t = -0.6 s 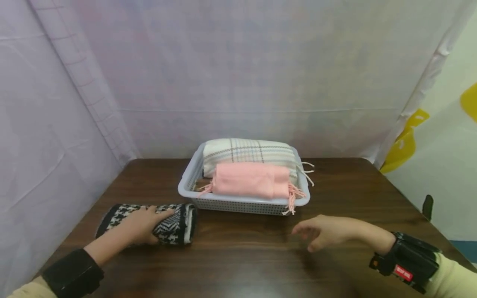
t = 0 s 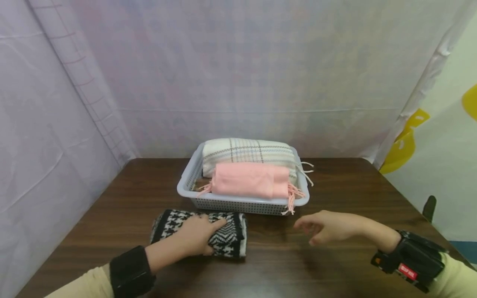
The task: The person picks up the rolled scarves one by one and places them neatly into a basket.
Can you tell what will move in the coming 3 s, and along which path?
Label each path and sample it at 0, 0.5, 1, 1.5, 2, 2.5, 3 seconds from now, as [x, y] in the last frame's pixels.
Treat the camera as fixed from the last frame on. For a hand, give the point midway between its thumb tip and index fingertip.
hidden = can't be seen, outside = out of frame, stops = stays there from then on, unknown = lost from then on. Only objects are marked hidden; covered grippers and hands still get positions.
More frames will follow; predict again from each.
black and white houndstooth scarf: [200, 233] [249, 235] [256, 234] [256, 236] [256, 236] [256, 237] hidden
left hand: [218, 236] [267, 236] [267, 236] [234, 229] [223, 234] [222, 236] unknown
right hand: [300, 236] [296, 228] [282, 225] [280, 230] [282, 232] [283, 235] unknown

